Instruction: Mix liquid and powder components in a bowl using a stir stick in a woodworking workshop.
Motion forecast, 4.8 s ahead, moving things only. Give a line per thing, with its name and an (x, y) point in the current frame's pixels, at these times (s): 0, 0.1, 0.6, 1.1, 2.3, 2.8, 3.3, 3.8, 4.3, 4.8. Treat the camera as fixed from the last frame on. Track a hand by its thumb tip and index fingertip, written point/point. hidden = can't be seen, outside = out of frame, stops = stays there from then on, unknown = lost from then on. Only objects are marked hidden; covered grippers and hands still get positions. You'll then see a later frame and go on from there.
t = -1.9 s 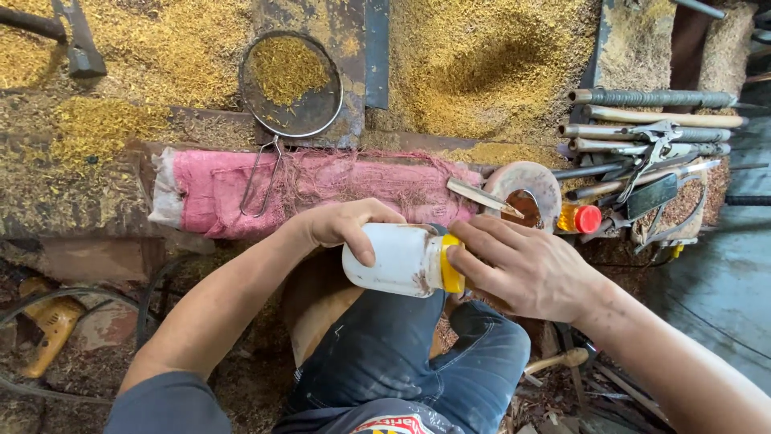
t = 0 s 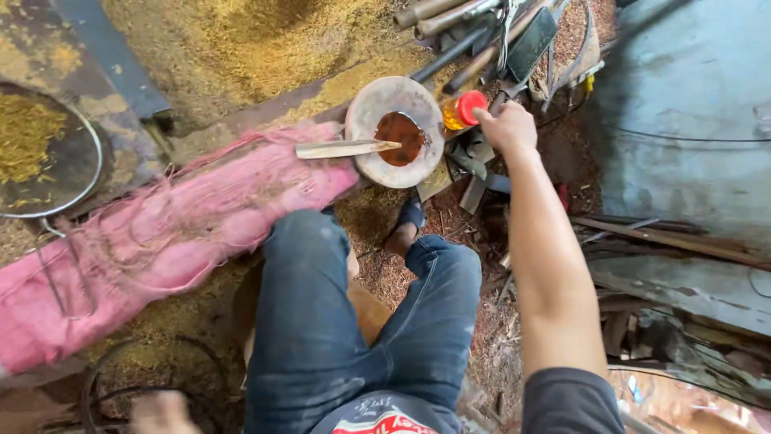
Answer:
clear jar of amber liquid: (457, 113) (459, 114) (479, 117) (487, 141) (433, 130) (407, 123) (390, 150) (449, 130) (460, 125) (480, 124)
red jar lid: (472, 107) (475, 108) (495, 113) (518, 132) (507, 100) (465, 113) (477, 110) stops
flat wooden stir stick: (347, 148) (347, 148) (347, 148) (347, 148) (347, 148) (347, 148) (346, 157) (426, 183) (476, 172) (479, 164)
left hand: (206, 404)/(204, 385) (216, 373)/(219, 353) (394, 179)/(382, 149) (490, 174)/(460, 117) (418, 169)/(403, 112) (382, 180)/(362, 122) (357, 187)/(318, 124) (397, 147)/(402, 95) (402, 135)/(422, 94) (414, 132)/(438, 92)
right hand: (474, 110)/(497, 110) (466, 105)/(497, 105) (480, 111)/(501, 122) (510, 120)/(532, 119) (493, 128)/(522, 83) (457, 140)/(490, 108) (329, 160)/(322, 172) (412, 208)/(412, 206) (487, 190)/(488, 180) (492, 183)/(492, 172)

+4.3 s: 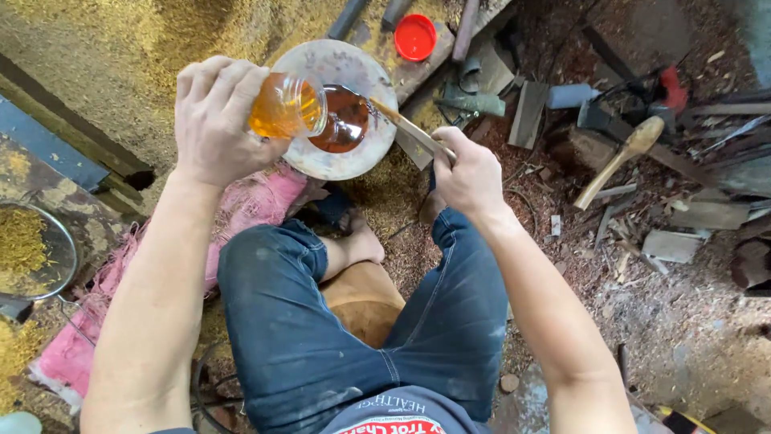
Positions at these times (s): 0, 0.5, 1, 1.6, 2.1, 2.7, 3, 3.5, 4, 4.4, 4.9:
clear jar of amber liquid: (286, 107) (297, 97) (289, 94) (290, 92) (292, 92) (297, 92) (299, 93) (299, 96) (305, 96) (311, 98) (310, 87)
flat wooden stir stick: (413, 130) (414, 120) (408, 115) (416, 112) (418, 109) (418, 107) (420, 106) (415, 100) (410, 95) (405, 95) (405, 109)
left hand: (279, 127)/(261, 74) (285, 120)/(270, 66) (268, 124)/(254, 65) (259, 121)/(254, 64) (268, 123)/(259, 65) (273, 123)/(262, 63) (275, 125)/(264, 65) (285, 115)/(271, 62) (293, 115)/(279, 65) (294, 118)/(286, 67) (293, 112)/(283, 54)
right hand: (436, 149)/(435, 135) (438, 139)/(435, 124) (435, 135)/(431, 121) (442, 131)/(437, 116) (448, 128)/(441, 113) (452, 127)/(443, 112) (453, 127)/(446, 109) (450, 111)/(453, 106) (446, 105)/(451, 106) (436, 102)/(443, 107) (441, 112)/(443, 113)

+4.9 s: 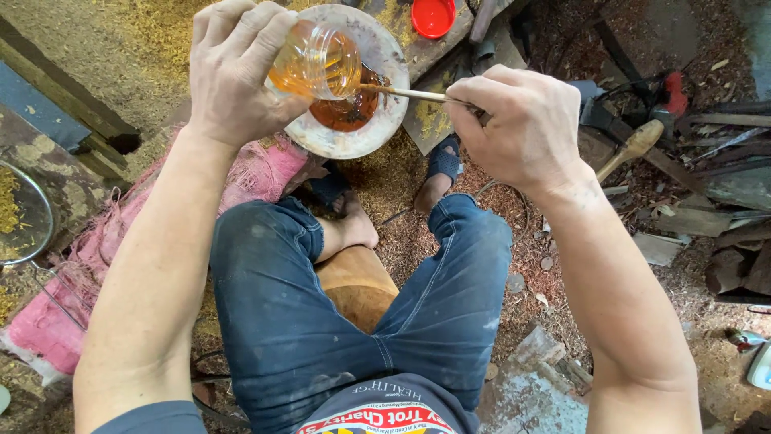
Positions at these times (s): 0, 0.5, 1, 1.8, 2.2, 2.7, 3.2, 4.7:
clear jar of amber liquid: (313, 61) (288, 49) (282, 127) (261, 141) (285, 91) (307, 63) (310, 62) (314, 59)
flat wooden stir stick: (418, 94) (407, 100) (401, 93) (414, 163) (424, 109) (434, 90) (438, 84) (438, 73)
left hand: (292, 87)/(287, 21) (297, 87)/(271, 30) (268, 171)/(286, 111) (279, 184)/(250, 112) (278, 118)/(262, 50) (274, 74)/(290, 30) (279, 81)/(293, 25) (285, 78)/(290, 18)
right hand: (453, 101)/(456, 102) (446, 107)/(451, 104) (434, 113)/(434, 104) (422, 193)/(424, 182) (464, 139)/(457, 124) (465, 105)/(465, 93) (468, 96)/(468, 86) (478, 84)/(473, 76)

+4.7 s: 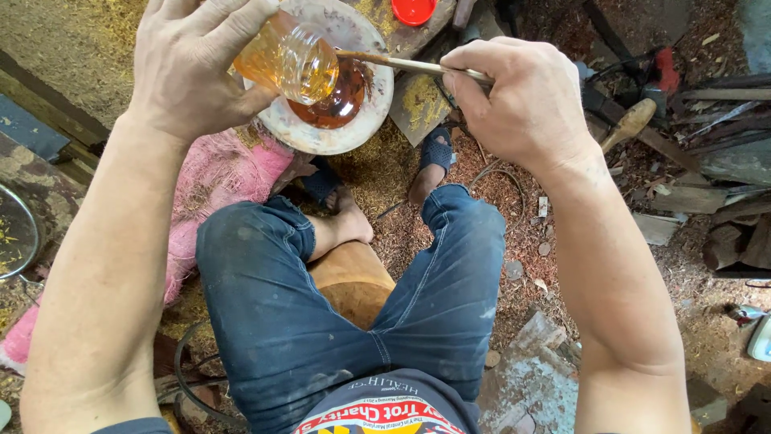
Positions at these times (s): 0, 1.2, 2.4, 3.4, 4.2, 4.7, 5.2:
clear jar of amber liquid: (287, 58) (270, 43) (265, 123) (260, 132) (245, 135) (262, 134) (273, 124)
flat wooden stir stick: (413, 66) (405, 93) (401, 96) (395, 124) (417, 136) (427, 116) (416, 157)
left hand: (258, 79)/(257, 17) (267, 82)/(248, 22) (266, 181)/(267, 97) (264, 189)/(264, 101) (249, 192)/(251, 105) (231, 183)/(275, 102) (266, 181)/(271, 87)
right hand: (455, 76)/(450, 68) (445, 100)/(439, 85) (430, 132)/(424, 113) (420, 170)/(408, 139) (433, 197)/(432, 166) (474, 173)/(478, 137) (466, 199)/(465, 174)

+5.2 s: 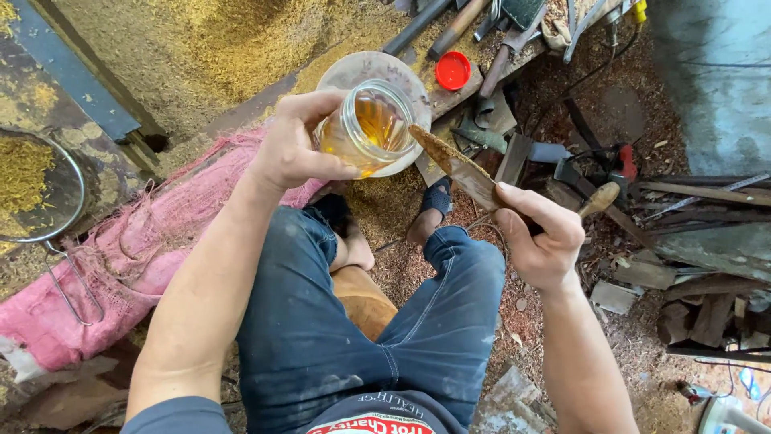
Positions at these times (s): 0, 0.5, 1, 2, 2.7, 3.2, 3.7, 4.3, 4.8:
clear jar of amber liquid: (365, 128) (360, 101) (378, 125) (368, 119) (246, 176) (186, 199) (175, 226) (166, 240) (172, 248)
flat wooden stir stick: (465, 172) (498, 165) (499, 134) (483, 144) (378, 131) (348, 99) (363, 95) (318, 151) (300, 114)
left hand: (351, 170)/(367, 102) (356, 134)/(349, 62) (349, 150)/(383, 88) (358, 152)/(368, 83) (265, 201)/(240, 155) (216, 211)/(179, 182) (214, 232)/(156, 212) (203, 248)/(150, 225) (205, 256)/(155, 235)
right hand: (500, 210)/(504, 188) (516, 207)/(516, 182) (546, 152)/(524, 136) (545, 160)/(536, 137) (432, 174)/(426, 159) (415, 149)/(404, 136) (420, 156)/(405, 133) (328, 181)/(327, 174) (320, 187)/(317, 182)

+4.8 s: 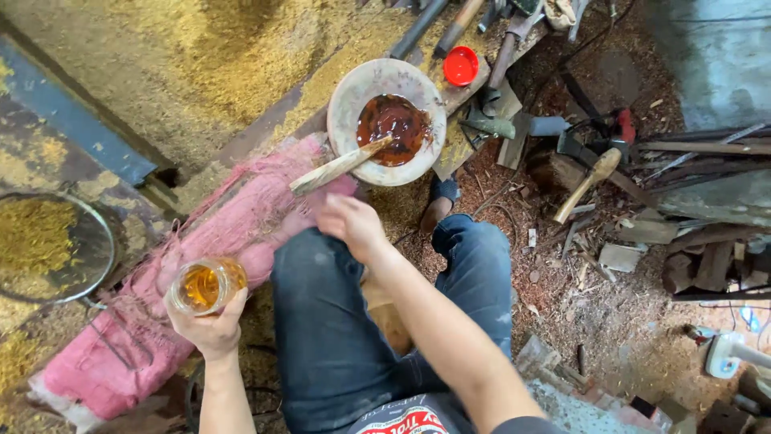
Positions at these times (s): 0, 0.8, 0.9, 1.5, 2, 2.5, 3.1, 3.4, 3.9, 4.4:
clear jar of amber liquid: (207, 286) (327, 196) (337, 186) (243, 334) (132, 415) outside outside stops
red jar lid: (460, 66) (455, 83) (422, 130) (257, 358) (113, 422) outside outside outside hidden hidden
flat wooden stir stick: (341, 165) (341, 165) (341, 165) hidden hidden hidden (355, 159) (355, 172) (455, 138) (410, 148)
left hand: (241, 288)/(188, 276) (353, 208)/(302, 170) (364, 198)/(317, 158) (291, 315)/(225, 281) (190, 385)/(79, 393) outside (174, 413)/outside (205, 346)/(128, 383) (340, 164)/(307, 149) (329, 153)/(297, 147)
right hand: (339, 198)/(334, 192) (445, 101)/(466, 56) (427, 142)/(431, 81) (330, 340)/(235, 310) (166, 428)/(137, 352) (191, 278)/(182, 244) (337, 158)/(337, 178) (334, 183)/(334, 186) (475, 160)/(465, 149) (445, 161)/(433, 147)

